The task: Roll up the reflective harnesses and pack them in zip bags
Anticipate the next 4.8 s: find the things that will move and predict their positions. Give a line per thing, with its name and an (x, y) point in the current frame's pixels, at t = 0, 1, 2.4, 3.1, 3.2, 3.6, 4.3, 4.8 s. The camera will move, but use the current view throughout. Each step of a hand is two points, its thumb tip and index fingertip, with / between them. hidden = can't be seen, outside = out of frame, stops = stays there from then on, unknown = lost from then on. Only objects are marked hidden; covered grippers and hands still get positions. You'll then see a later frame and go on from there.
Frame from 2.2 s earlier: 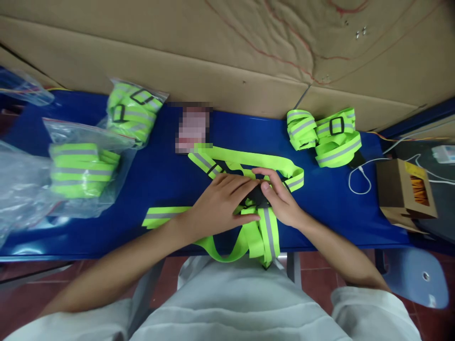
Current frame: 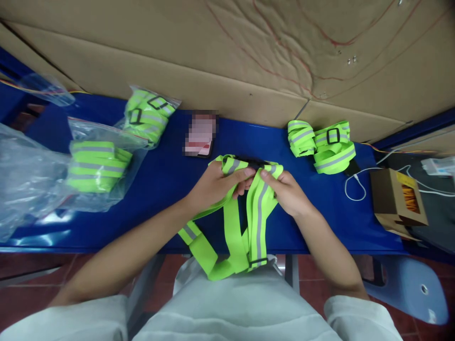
neon green reflective harness: (245, 201) (247, 198) (248, 209) (280, 202) (287, 220) (271, 210) (258, 213) (252, 211)
left hand: (257, 171)/(251, 186) (257, 175)/(258, 169) (266, 205)/(267, 196) (289, 245)/(294, 246) (296, 273)/(310, 278) (274, 238)/(276, 247) (261, 225)/(266, 240) (265, 222)/(265, 229)
right hand: (260, 171)/(250, 181) (256, 175)/(255, 172) (262, 184)/(255, 177) (296, 172)/(304, 189) (300, 172)/(314, 192) (278, 176)/(278, 184) (269, 193)/(251, 193) (254, 207)/(257, 204)

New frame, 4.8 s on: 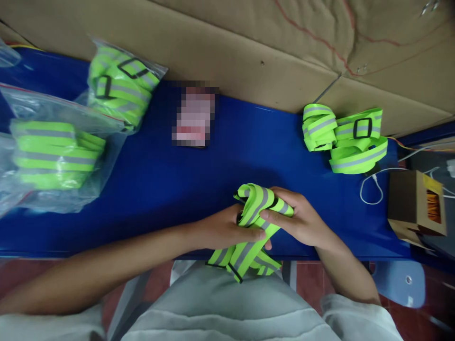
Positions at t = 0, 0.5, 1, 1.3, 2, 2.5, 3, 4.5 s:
neon green reflective harness: (256, 220) (256, 219) (265, 213) (261, 213) (265, 214) (257, 220) (258, 220) (272, 213)
left hand: (272, 238)/(269, 241) (269, 248)/(266, 242) (273, 247)/(266, 242) (274, 250)/(265, 243) (267, 248)/(266, 242) (269, 245)/(267, 239) (270, 247)/(272, 240) (267, 242)/(270, 237)
right hand: (259, 216)/(262, 211) (265, 206)/(267, 207) (273, 202)/(269, 181) (264, 211)/(262, 183) (272, 208)/(268, 189) (265, 202)/(255, 188) (254, 224)/(249, 209) (291, 183)/(271, 185)

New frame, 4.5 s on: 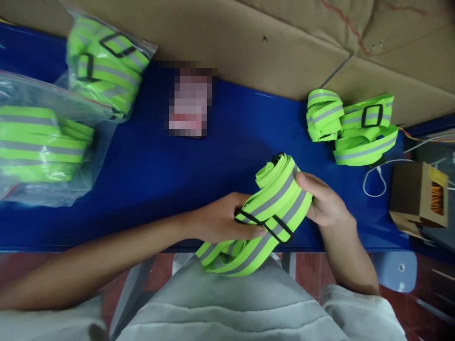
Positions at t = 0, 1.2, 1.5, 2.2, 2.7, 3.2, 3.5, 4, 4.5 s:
neon green reflective harness: (274, 207) (266, 206) (256, 208) (264, 214) (272, 207) (271, 203) (259, 202) (264, 209) (264, 211)
left hand: (269, 236)/(272, 230) (267, 234)/(270, 207) (269, 206)/(266, 199) (271, 246)/(270, 233) (273, 238)/(270, 226) (272, 225)/(276, 182) (274, 224)/(269, 210) (267, 241)/(262, 241) (273, 239)/(273, 231)
right hand: (295, 174)/(273, 177) (281, 183)/(279, 180) (273, 186)/(269, 177) (271, 187)/(267, 171) (298, 164)/(291, 156) (293, 170)/(290, 159) (272, 187)/(277, 168) (270, 183)/(265, 174) (276, 168)/(265, 170)

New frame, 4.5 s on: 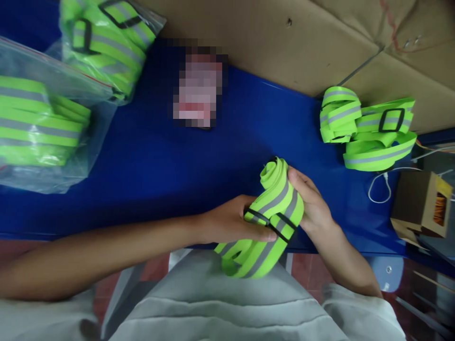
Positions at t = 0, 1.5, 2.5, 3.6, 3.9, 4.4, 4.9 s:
neon green reflective harness: (272, 212) (281, 198) (275, 210) (277, 205) (271, 210) (267, 202) (262, 201)
left hand: (280, 242)/(279, 233) (284, 220)/(277, 193) (279, 237)/(281, 218) (279, 232)/(279, 224) (275, 227)/(280, 222) (272, 219)/(268, 220) (268, 215)/(255, 222)
right hand: (288, 169)/(275, 169) (307, 171)/(308, 158) (290, 167)/(277, 171) (298, 167)/(287, 165) (283, 172)/(266, 174) (267, 215)/(266, 177) (259, 209)/(262, 187)

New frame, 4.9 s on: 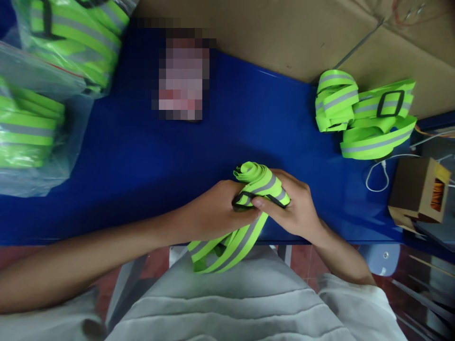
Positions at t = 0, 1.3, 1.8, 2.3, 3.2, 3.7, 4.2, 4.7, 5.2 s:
neon green reflective harness: (256, 195) (293, 173) (297, 178) (293, 179) (275, 189) (268, 197) (266, 195) (262, 201) (265, 198)
left hand: (262, 209)/(248, 216) (267, 201)/(266, 191) (271, 220)/(265, 170) (254, 197)/(271, 189) (270, 201)/(268, 182) (273, 215)/(248, 222) (271, 229)/(268, 221) (267, 231)/(264, 233) (263, 227)/(260, 222)

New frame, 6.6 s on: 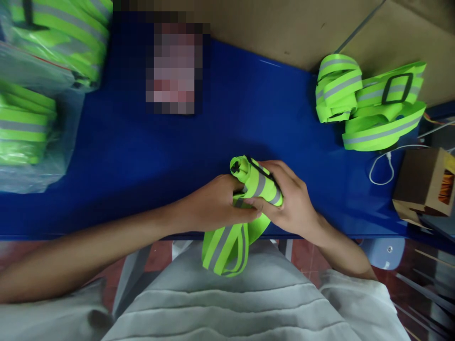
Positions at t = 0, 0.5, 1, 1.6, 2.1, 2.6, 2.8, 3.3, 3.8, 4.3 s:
neon green reflective harness: (252, 191) (263, 186) (273, 183) (275, 183) (274, 178) (270, 187) (264, 191) (261, 195) (258, 187) (260, 185)
left hand: (256, 210)/(253, 208) (259, 215)/(268, 204) (264, 220)/(267, 205) (262, 232)/(263, 230) (246, 217)/(255, 226) unknown
right hand: (244, 203)/(252, 169) (263, 182)/(261, 171) (271, 176)/(268, 164) (290, 161)/(275, 163) (294, 157)/(265, 170) (289, 173)/(259, 182) (281, 169)/(255, 185) (274, 172)/(261, 159) (244, 203)/(252, 170) (256, 190)/(260, 167)

